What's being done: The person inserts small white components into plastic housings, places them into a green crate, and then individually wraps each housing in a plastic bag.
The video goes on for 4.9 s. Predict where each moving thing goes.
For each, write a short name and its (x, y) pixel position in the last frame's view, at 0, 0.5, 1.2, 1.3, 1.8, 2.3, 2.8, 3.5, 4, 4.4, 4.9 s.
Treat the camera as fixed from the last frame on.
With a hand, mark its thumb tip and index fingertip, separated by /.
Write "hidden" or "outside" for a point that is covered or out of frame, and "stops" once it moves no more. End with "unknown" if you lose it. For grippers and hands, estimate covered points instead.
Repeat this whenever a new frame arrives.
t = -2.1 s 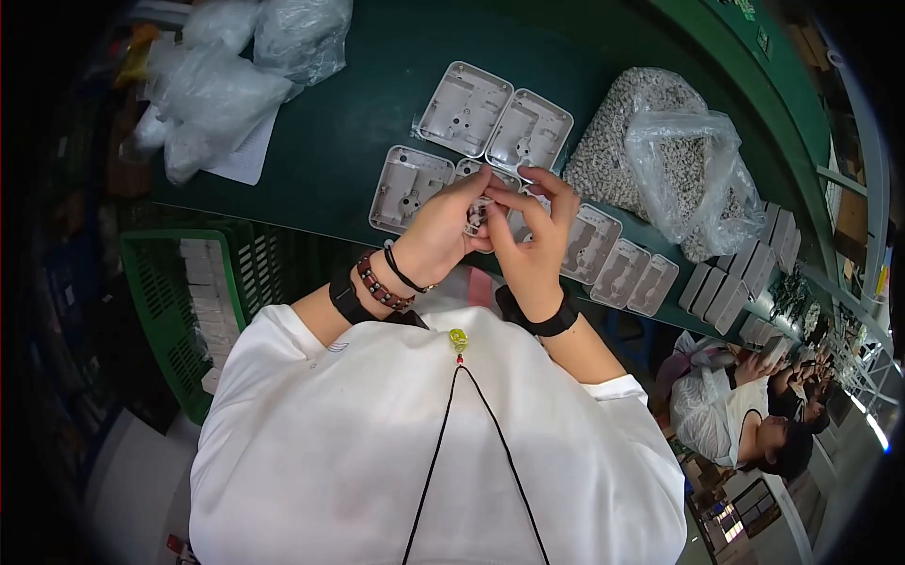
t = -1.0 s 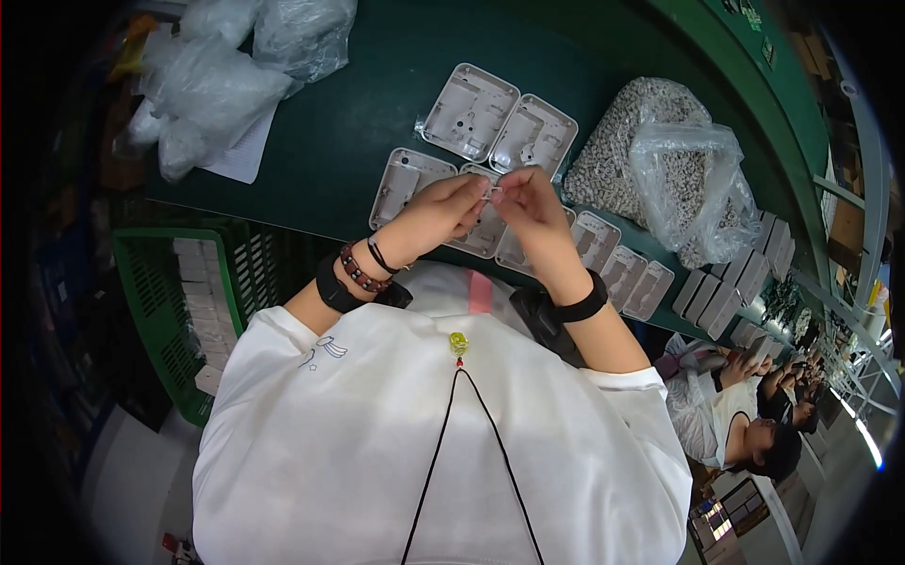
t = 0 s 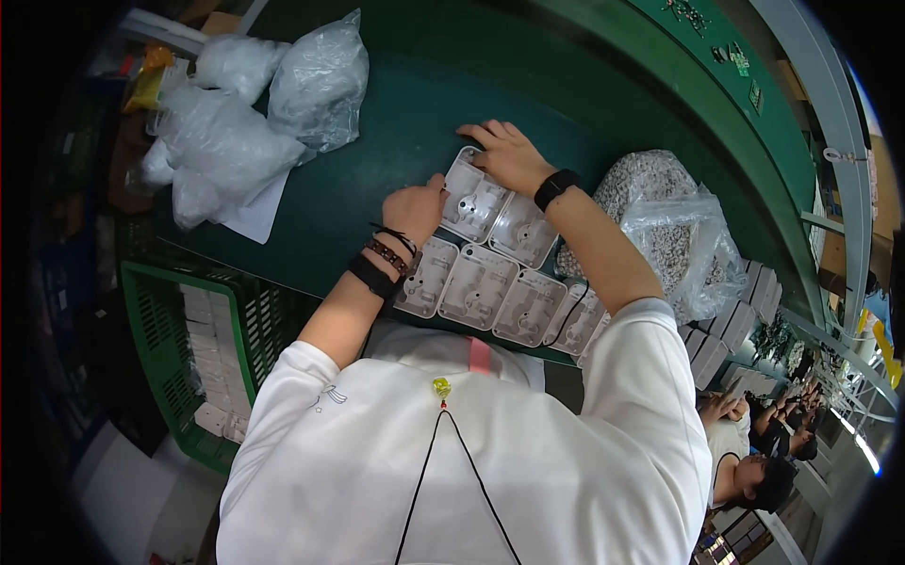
handful of small white components: hidden hidden (470, 258) (466, 255) (487, 250) hidden hidden (480, 308) hidden hidden hidden
left hand: (446, 193)/(435, 191) (453, 205)/(474, 246) (502, 267)/(502, 270) (498, 263)/(502, 269) (515, 251)/(517, 258) (501, 222)/(487, 209) (497, 217)/(486, 210) (467, 289)/(474, 305) (401, 255)/(389, 250) (399, 261)/(393, 243) (372, 237)/(400, 256)
right hand: (483, 164)/(480, 164) (460, 250)/(461, 231) (513, 268)/(513, 249) (510, 268)/(509, 250) (524, 261)/(528, 254) (532, 188)/(530, 185) (547, 198)/(538, 188) (479, 317)/(486, 310) (448, 261)/(449, 257) (431, 242)/(423, 238) (408, 273)/(400, 254)

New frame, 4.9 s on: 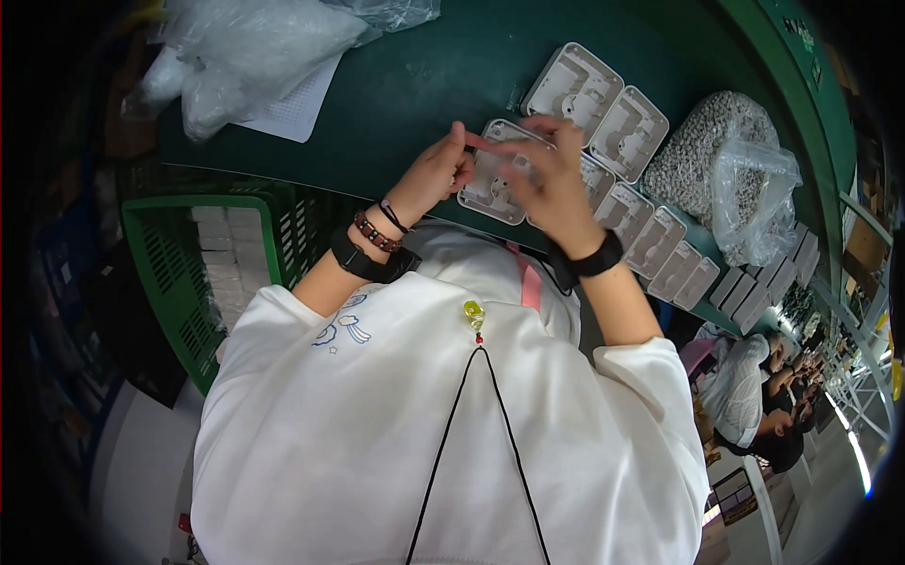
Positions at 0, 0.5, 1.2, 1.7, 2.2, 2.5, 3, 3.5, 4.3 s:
handful of small white components: hidden hidden hidden hidden hidden hidden (544, 207) (572, 228) hidden
left hand: (463, 126)/(488, 153) (486, 136)/(519, 181) (547, 214)/(538, 237) (544, 186)/(529, 180) (532, 189)/(521, 176) (547, 154)/(551, 178) (545, 158)/(555, 187) (570, 215)/(556, 234) (581, 208)/(578, 193)
right hand: (507, 172)/(502, 147) (485, 209)/(487, 193) (541, 231)/(555, 221) (595, 171)/(590, 161) (581, 166)/(573, 162) (559, 202)/(565, 181) (544, 223)/(552, 211) (571, 233)/(575, 224) (615, 192)/(608, 185)

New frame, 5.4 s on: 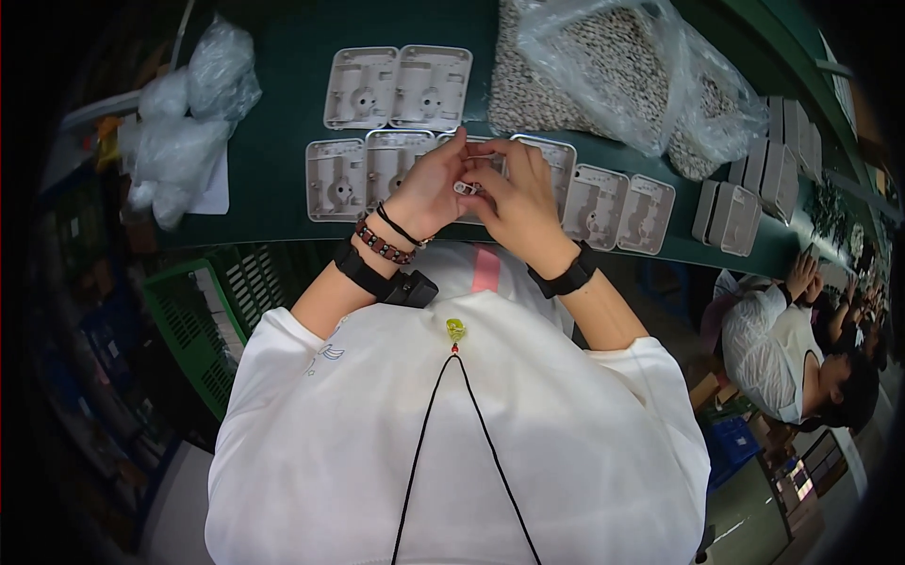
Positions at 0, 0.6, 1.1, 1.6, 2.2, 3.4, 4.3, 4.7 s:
handful of small white components: (465, 188) (529, 191) hidden hidden hidden hidden hidden hidden
left hand: (463, 127)/(494, 153) (525, 175)/(526, 199) (507, 187)/(492, 169) (508, 186)/(497, 167) (507, 186)/(495, 168) (532, 154)/(559, 177) (560, 212)/(565, 190) (558, 211)/(563, 196)
right hand: (480, 197)/(471, 176) (543, 196)/(541, 185) (535, 152)/(530, 147) (544, 157)/(535, 153) (549, 154)/(541, 147) (540, 213)/(539, 200) (600, 177)/(592, 175) (735, 101)/(732, 91)

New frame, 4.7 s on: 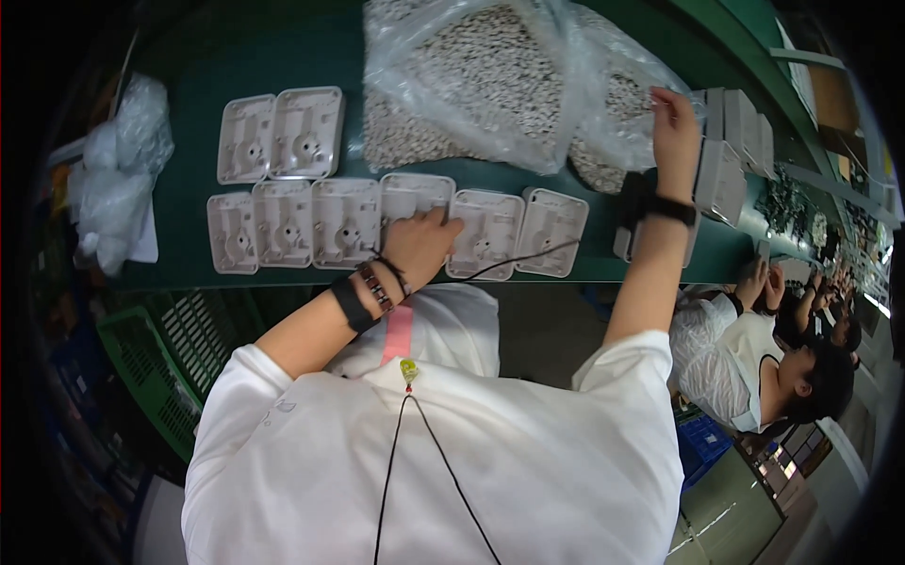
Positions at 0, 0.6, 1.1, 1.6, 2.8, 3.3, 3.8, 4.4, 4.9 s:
white plastic housing: (417, 212) (417, 212) (417, 212) (417, 212) (417, 212) (417, 212) (414, 221) (462, 222) (443, 205)
white plastic housing: (485, 234) (485, 234) (485, 234) (485, 234) (485, 234) (478, 239) (476, 237) (528, 229) (505, 223)
white plastic housing: (550, 232) (550, 232) (550, 232) (553, 232) (544, 237) (544, 237) (547, 237) (588, 234) (572, 226)
small white component: hidden (633, 101) (524, 267) hidden hidden hidden hidden hidden hidden
left hand: (450, 245)/(453, 229) (450, 246)/(452, 232) (515, 269)/(511, 252) (525, 265)/(525, 250) (431, 240)/(436, 222) (296, 233)/(291, 213) (315, 245)/(317, 223) (409, 241)/(412, 216) (423, 218)/(410, 191)
right hand: (656, 98)/(653, 88) (628, 99)/(633, 93) (535, 269)/(534, 231) (571, 236)/(573, 231) (561, 240)/(558, 226) (463, 233)/(527, 217) (453, 224)/(525, 200) (482, 222)/(552, 195) (704, 245)/(710, 246)

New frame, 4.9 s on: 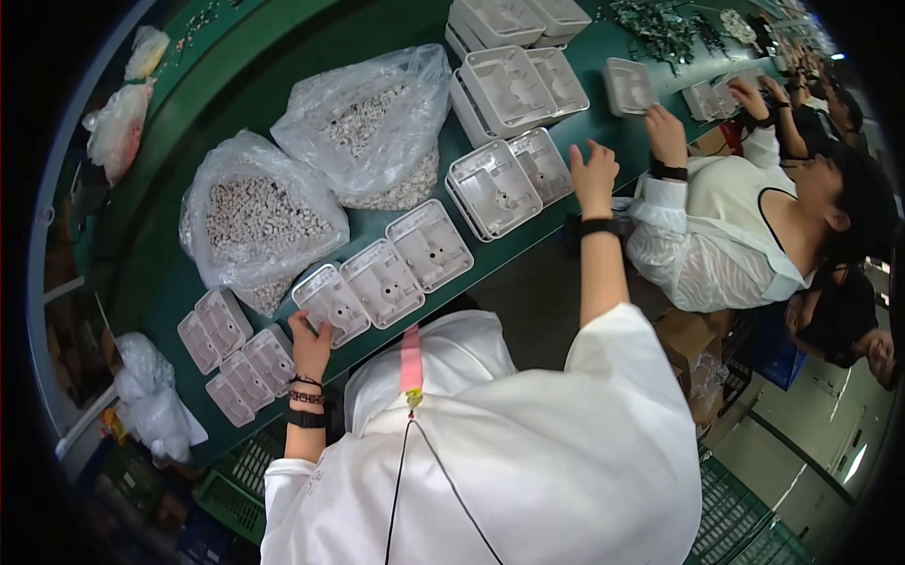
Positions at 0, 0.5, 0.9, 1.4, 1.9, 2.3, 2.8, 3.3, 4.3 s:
white plastic housing: (331, 304) (359, 291) (427, 245) (464, 220) (462, 221) (464, 223) (464, 219) (464, 219) (483, 204)
white plastic housing: (382, 282) (414, 263) (489, 218) (524, 194) (522, 196) (522, 198) (520, 194) (521, 195) (539, 188)
white plastic housing: (430, 244) (463, 225) (534, 184) (566, 167) (564, 169) (564, 171) (562, 169) (563, 170) (581, 166)
stack of white plastic housings: (493, 189) (513, 181) (575, 154) (606, 135) (601, 137) (604, 149) (606, 142) (606, 142) (616, 144)
stack of white plastic housings: (543, 165) (557, 155) (607, 132) (634, 119) (633, 123) (632, 125) (603, 87) (588, 72) (587, 74)
left hand: (325, 322)/(306, 310) (351, 324)/(332, 299) (420, 298)/(417, 268) (459, 271)/(448, 240) (454, 261)/(443, 240) (455, 265)/(447, 242) (455, 264)/(449, 239) (452, 261)/(447, 238) (470, 248)/(459, 217)
right hand: (572, 148)/(585, 141) (570, 151)/(575, 146) (618, 135)/(626, 135) (620, 134)/(638, 123) (628, 150)/(649, 145) (639, 133)/(648, 138) (619, 106)/(631, 100) (615, 95)/(616, 89) (632, 135)/(637, 142)

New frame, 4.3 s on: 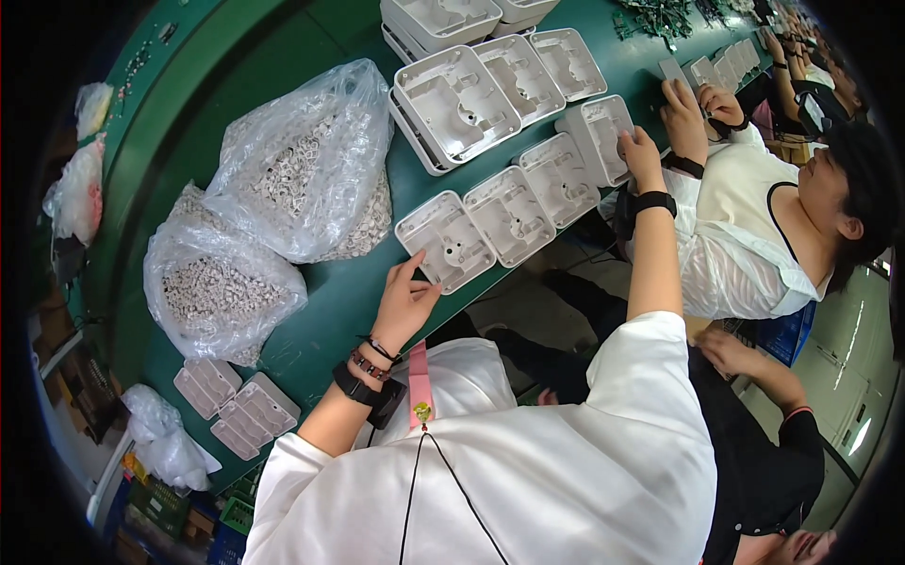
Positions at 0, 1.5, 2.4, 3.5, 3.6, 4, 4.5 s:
white plastic housing: (197, 390) (197, 390) (197, 390) (193, 371) (193, 374) (193, 387) (196, 387)
white plastic housing: (233, 438) (237, 443) (314, 362) stops
white plastic housing: (250, 421) (264, 409) (354, 313) (407, 289) (467, 248) (469, 196) (449, 220)
white plastic housing: (271, 404) (288, 388) (401, 279) (480, 257) (539, 217) (525, 178) (516, 197)
white plastic housing: (445, 242) (453, 209) (453, 209) (453, 209) (453, 209) hidden hidden
white plastic housing: (509, 216) (527, 189) (527, 189) (527, 189) hidden hidden hidden
white plastic housing: (560, 179) (582, 155) stops
stack of white plastic housings: (604, 140) hidden (619, 124) stops
left hand: (437, 288)/(423, 252) (237, 430)/(236, 428) (292, 372)/(291, 361) (198, 360)/(194, 361) (201, 363)/(193, 362) (201, 384)/(187, 387) (199, 384)/(185, 387)
right hand: (622, 129)/(628, 134) (286, 393)/(294, 371) (371, 323)/(378, 305) (449, 283)/(449, 272) (503, 241)/(506, 230) (551, 169)/(557, 161) (461, 216)/(471, 211)

